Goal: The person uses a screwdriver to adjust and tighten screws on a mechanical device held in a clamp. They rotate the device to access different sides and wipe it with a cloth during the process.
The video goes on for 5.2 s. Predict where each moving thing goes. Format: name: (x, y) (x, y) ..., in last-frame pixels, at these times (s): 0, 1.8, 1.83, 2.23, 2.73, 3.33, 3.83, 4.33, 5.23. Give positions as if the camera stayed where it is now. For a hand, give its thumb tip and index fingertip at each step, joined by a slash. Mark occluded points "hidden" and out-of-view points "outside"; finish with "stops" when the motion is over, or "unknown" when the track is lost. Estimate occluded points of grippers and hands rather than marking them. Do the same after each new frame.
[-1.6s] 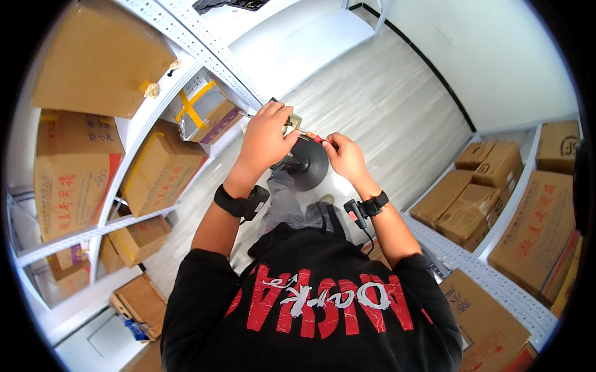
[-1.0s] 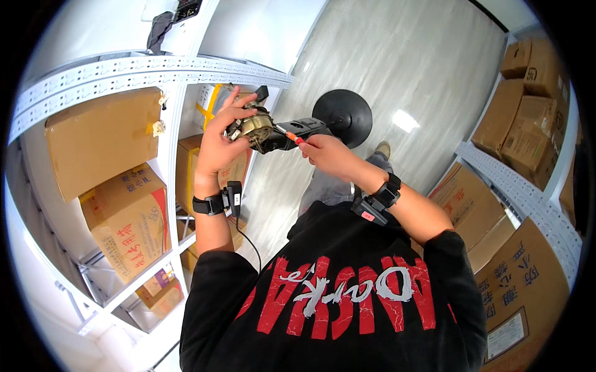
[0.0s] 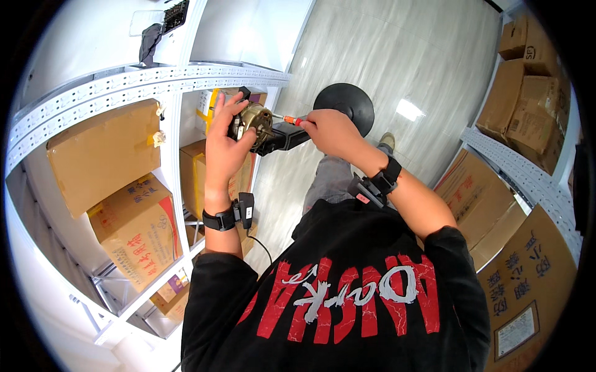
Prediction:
red and black screwdriver: (297, 122) (309, 123) (310, 121) (327, 103) (305, 127) (297, 138) (296, 119) (297, 117) (302, 137)
brass-colored fan motor: (250, 124) (249, 118) (249, 118) (252, 111) (251, 110) (248, 127) (250, 122) (251, 115) (248, 125)
left hand: (248, 131)/(247, 105) (258, 120)/(254, 107) (258, 120)/(254, 107) (261, 111)/(254, 99) (260, 112)/(257, 98) (243, 135)/(246, 114) (247, 127)/(245, 106) (249, 120)/(244, 101) (250, 145)/(240, 122)
right hand: (303, 124)/(311, 129) (301, 135)/(318, 138) (304, 133)/(319, 136) (318, 112)/(337, 112) (309, 131)/(309, 134) (295, 142)/(307, 152) (302, 124)/(314, 122) (304, 117)/(301, 121) (304, 141)/(317, 142)

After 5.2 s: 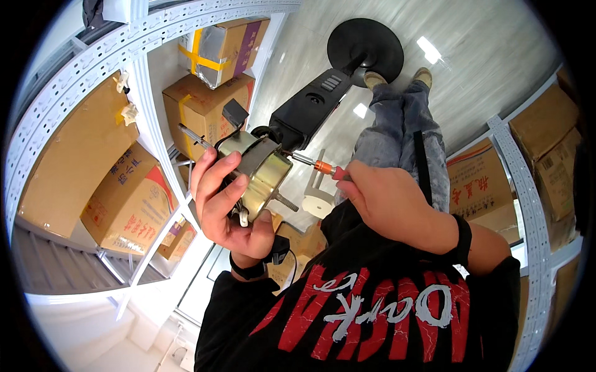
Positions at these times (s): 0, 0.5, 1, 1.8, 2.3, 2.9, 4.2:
red and black screwdriver: (337, 173) (349, 173) (350, 178) (369, 170) (353, 165) (253, 93) (193, 123)
brass-colored fan motor: (253, 173) (259, 172) (269, 172) (266, 166) (237, 196) (250, 195) (248, 155)
left hand: (260, 206)/(241, 180) (271, 205)/(252, 179) (281, 221)/(274, 197) (275, 220)/(279, 193) (251, 215)/(233, 188) (284, 191)/(237, 213) (243, 170)/(210, 145)
right hand: (340, 187)/(357, 183) (350, 185)/(363, 182) (357, 180)/(353, 201) (358, 183)/(371, 171) (367, 178)/(375, 162) (441, 110)/(329, 137) (293, 163)/(207, 123)

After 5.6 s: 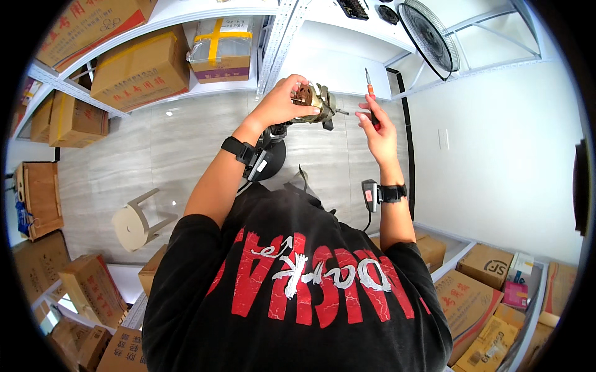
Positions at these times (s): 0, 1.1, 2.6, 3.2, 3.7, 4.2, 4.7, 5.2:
red and black screwdriver: (372, 95) (347, 96) (337, 89) (336, 91) (338, 91) (333, 78) (316, 78) (314, 81)
left hand: (317, 110)/(307, 85) (320, 118)/(308, 87) (321, 115)/(307, 87) (317, 114)/(305, 87) (316, 115)/(295, 84) (321, 102)/(319, 87) (309, 101)/(313, 89) (311, 93)/(311, 91)
right hand: (359, 118)/(366, 97) (330, 120)/(340, 98) (327, 120)/(333, 93) (324, 119)/(328, 93) (324, 121)/(332, 93) (325, 126)/(330, 81) (323, 129)/(320, 91) (322, 131)/(319, 95)

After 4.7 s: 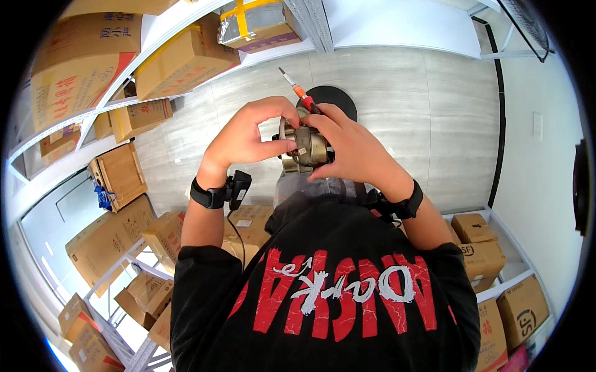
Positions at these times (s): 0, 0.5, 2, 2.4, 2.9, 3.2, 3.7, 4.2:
red and black screwdriver: (305, 99) (305, 102) (292, 105) (305, 99) (306, 97) (354, 91) (390, 217) (319, 228)
brass-colored fan motor: (305, 147) (303, 151) (297, 159) (298, 150) (302, 150) (304, 152) (312, 153) (309, 141)
left hand: (290, 145)/(293, 127) (293, 132)/(292, 129) (299, 147)/(284, 136) (291, 128)/(291, 127) (296, 128)/(296, 129) (291, 173)/(305, 126) (294, 164)/(335, 137) (292, 160)/(335, 124)
right hand: (316, 176)/(309, 121) (314, 180)/(307, 129) (303, 142)/(302, 128) (310, 132)/(308, 120) (315, 127)/(311, 117) (346, 123)/(346, 110) (368, 227)/(373, 219) (307, 237)/(320, 229)

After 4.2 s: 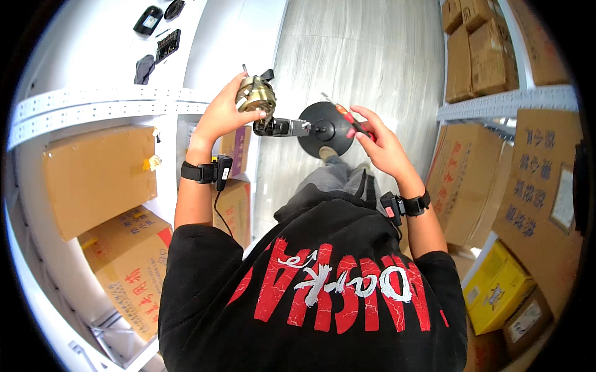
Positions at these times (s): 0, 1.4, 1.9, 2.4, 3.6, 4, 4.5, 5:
red and black screwdriver: (348, 117) (294, 127) (292, 122) (297, 114) (309, 100) (312, 95) (310, 94) (309, 90)
brass-colored fan motor: (254, 97) (250, 100) (251, 101) (255, 99) (265, 87) (266, 84) stops
left hand: (264, 114)/(248, 77) (256, 112)/(247, 75) (256, 111)/(247, 76) (268, 102)/(244, 79) (276, 92)/(258, 82) (274, 90)/(259, 82) (277, 88)/(258, 78) (280, 85)/(259, 78)
right hand: (358, 135)/(351, 116) (298, 138)/(293, 123) (298, 133)/(294, 120) (301, 116)/(296, 126) (306, 106)/(322, 112) (309, 101)/(327, 103) (309, 100)/(325, 99) (311, 95)/(322, 96)

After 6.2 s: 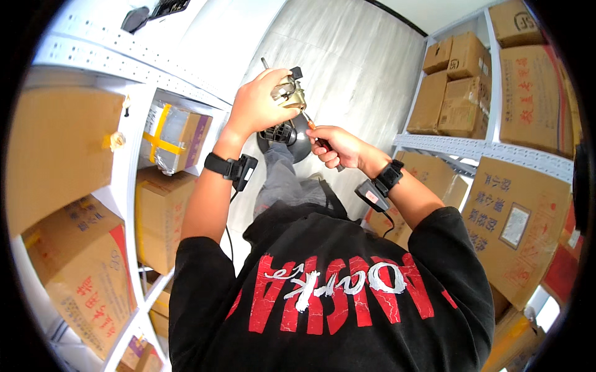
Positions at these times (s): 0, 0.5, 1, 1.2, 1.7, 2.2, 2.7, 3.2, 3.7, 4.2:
red and black screwdriver: (314, 130) (303, 138) (305, 140) (304, 138) (310, 134) (309, 130) (313, 122) (318, 120) (316, 124) (310, 126)
brass-colored fan motor: (286, 96) (277, 100) (276, 102) (276, 100) (275, 101) (276, 100) (276, 96) stops
left hand: (296, 108)/(290, 74) (282, 116)/(285, 78) (279, 115)/(277, 76) (280, 114)/(276, 76) (281, 112)/(274, 76) (282, 109)/(275, 74) (285, 105)/(273, 75) (295, 104)/(278, 76) stops
right hand: (309, 133)/(317, 142) (308, 139)/(295, 145) (308, 142)/(299, 156) (308, 141)/(297, 151) (314, 140)/(304, 145) (313, 138)/(304, 141) (321, 124)/(311, 134) (322, 118)/(319, 135) (320, 123)/(315, 136) (312, 123)/(308, 137)

